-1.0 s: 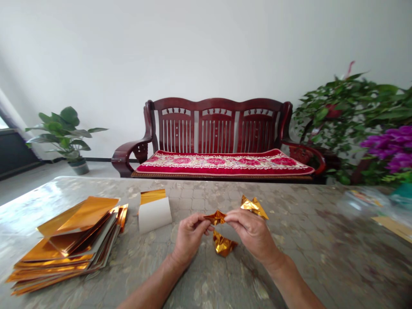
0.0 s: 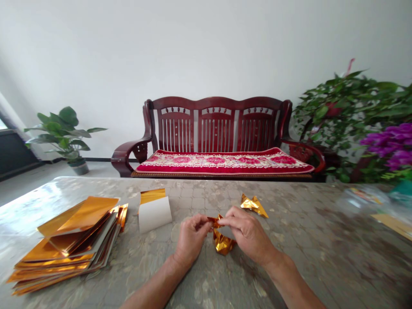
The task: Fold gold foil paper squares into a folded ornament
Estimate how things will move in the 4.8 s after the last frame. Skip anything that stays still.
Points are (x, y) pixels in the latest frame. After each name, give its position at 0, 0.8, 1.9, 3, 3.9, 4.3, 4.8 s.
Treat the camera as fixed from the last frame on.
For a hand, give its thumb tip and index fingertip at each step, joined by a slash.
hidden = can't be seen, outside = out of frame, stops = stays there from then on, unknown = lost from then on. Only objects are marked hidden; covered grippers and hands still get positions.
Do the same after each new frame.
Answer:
right hand: (229, 221)/(216, 223) (227, 220)/(217, 221) (228, 220)/(217, 222) (226, 222)/(218, 226) (228, 220)/(224, 223) (227, 222)/(220, 222) (226, 223)/(219, 222)

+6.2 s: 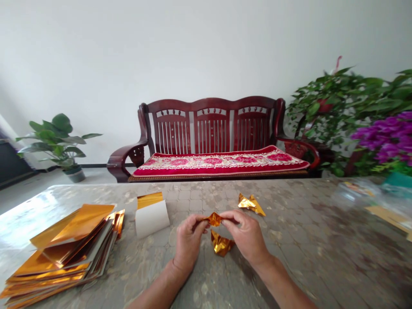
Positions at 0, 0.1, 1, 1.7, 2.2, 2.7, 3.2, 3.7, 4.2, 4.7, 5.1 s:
gold foil folded ornament: (214, 220) (215, 220) (224, 214) stops
gold foil folded ornament: (221, 245) (221, 245) (221, 245) (223, 245) (226, 237) (216, 222) (216, 229) (215, 232) (216, 234) stops
left hand: (206, 221)/(210, 221) (207, 221)/(210, 221) (204, 228)/(205, 220) (216, 241)/(216, 228) (211, 236)/(214, 235) (209, 224)/(205, 223) (212, 231)/(211, 225) (209, 224)/(212, 230) (215, 231)/(211, 235) stops
right hand: (224, 219)/(218, 218) (225, 220)/(219, 217) (236, 218)/(230, 214) (243, 219)/(236, 209) (238, 214)/(231, 212) (234, 226)/(221, 217) (230, 229)/(225, 233) (227, 233)/(222, 237) (226, 236)/(223, 240) (223, 237)/(219, 239) (223, 238)/(220, 243)

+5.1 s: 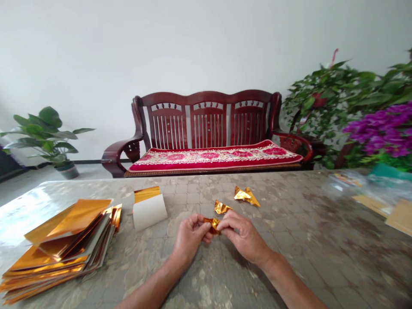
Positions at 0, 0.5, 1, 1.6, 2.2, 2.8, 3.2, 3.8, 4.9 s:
gold foil folded ornament: (213, 226) (214, 227) (214, 228) (216, 228) (216, 230) (216, 231) (216, 234) (215, 232) (215, 225)
left hand: (215, 221)/(209, 224) (215, 224)/(211, 226) (213, 227)/(210, 228) (214, 228)/(210, 230) (215, 229)/(214, 231) (214, 229)/(214, 232) (212, 234)/(214, 238) (208, 236)/(213, 243) (205, 230)/(210, 223)
right hand: (220, 227)/(217, 232) (221, 229)/(217, 235) (219, 229)/(215, 235) (222, 229)/(217, 224) (223, 230)/(219, 226) (222, 230)/(220, 231) (223, 233)/(221, 236) (224, 234)/(218, 239) (227, 229)/(223, 220)

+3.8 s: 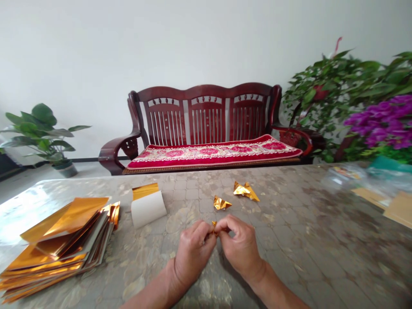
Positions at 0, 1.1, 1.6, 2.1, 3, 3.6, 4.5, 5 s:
gold foil folded ornament: (221, 203) (221, 203) (221, 203) (221, 203) (224, 200) (233, 191) stops
gold foil folded ornament: (214, 228) (214, 220) (215, 221) (215, 218) (204, 204) (220, 192) stops
left hand: (207, 232)/(213, 239) (205, 226)/(209, 219) (203, 226)/(210, 221) (203, 222)/(209, 221) (193, 210)/(197, 207) (215, 200)/(219, 196) (223, 198)/(227, 199) (220, 199)/(225, 198)
right hand: (224, 230)/(217, 235) (227, 224)/(222, 216) (227, 223)/(221, 215) (233, 224)/(223, 213) (234, 204)/(231, 205) (241, 198)/(238, 201) (239, 199)/(235, 198) (246, 198)/(240, 194)

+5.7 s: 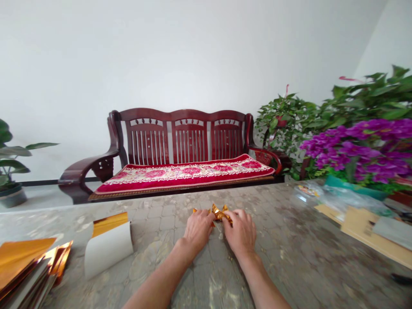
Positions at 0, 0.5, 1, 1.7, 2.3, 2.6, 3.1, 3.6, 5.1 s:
gold foil folded ornament: (218, 215) (212, 218) (205, 221) stops
gold foil folded ornament: (216, 209) (216, 209) (216, 209) (216, 209) (216, 209) (212, 212) (212, 208) (186, 260) (177, 259)
left hand: (209, 224)/(215, 221) (205, 222)/(208, 222) (201, 222)/(206, 218) (186, 238)/(193, 236) (184, 245)/(193, 244) (184, 245)/(192, 244) (183, 245)/(193, 243) (197, 242)/(202, 238) (193, 244)/(186, 248)
right hand: (226, 218)/(225, 213) (224, 218)/(223, 217) (224, 217)/(223, 219) (221, 217)/(222, 222) (227, 215)/(225, 216) (222, 209)/(222, 212) (223, 210)/(221, 213) (199, 248)/(204, 251) (189, 244)/(193, 243)

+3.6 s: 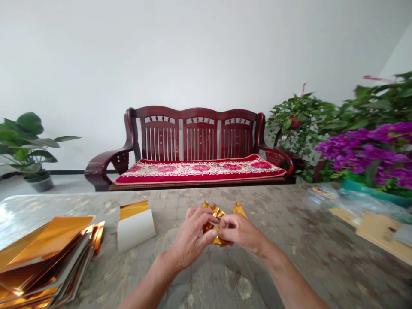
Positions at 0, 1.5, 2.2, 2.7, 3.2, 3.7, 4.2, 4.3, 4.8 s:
gold foil folded ornament: (219, 236) (213, 234) (211, 222) (210, 224) (210, 227) (212, 225) (213, 224) stops
left hand: (218, 229)/(221, 226) (217, 228)/(209, 232) (211, 227)/(210, 222) (205, 225)/(204, 224) (205, 223)/(204, 226) (207, 223)/(209, 228) (209, 225)/(211, 227) (209, 225)/(210, 226) (209, 227)/(215, 222)
right hand: (219, 234)/(223, 237) (214, 228)/(215, 229) (215, 221)/(217, 226) (211, 226)/(211, 229) (213, 225)/(212, 229) stops

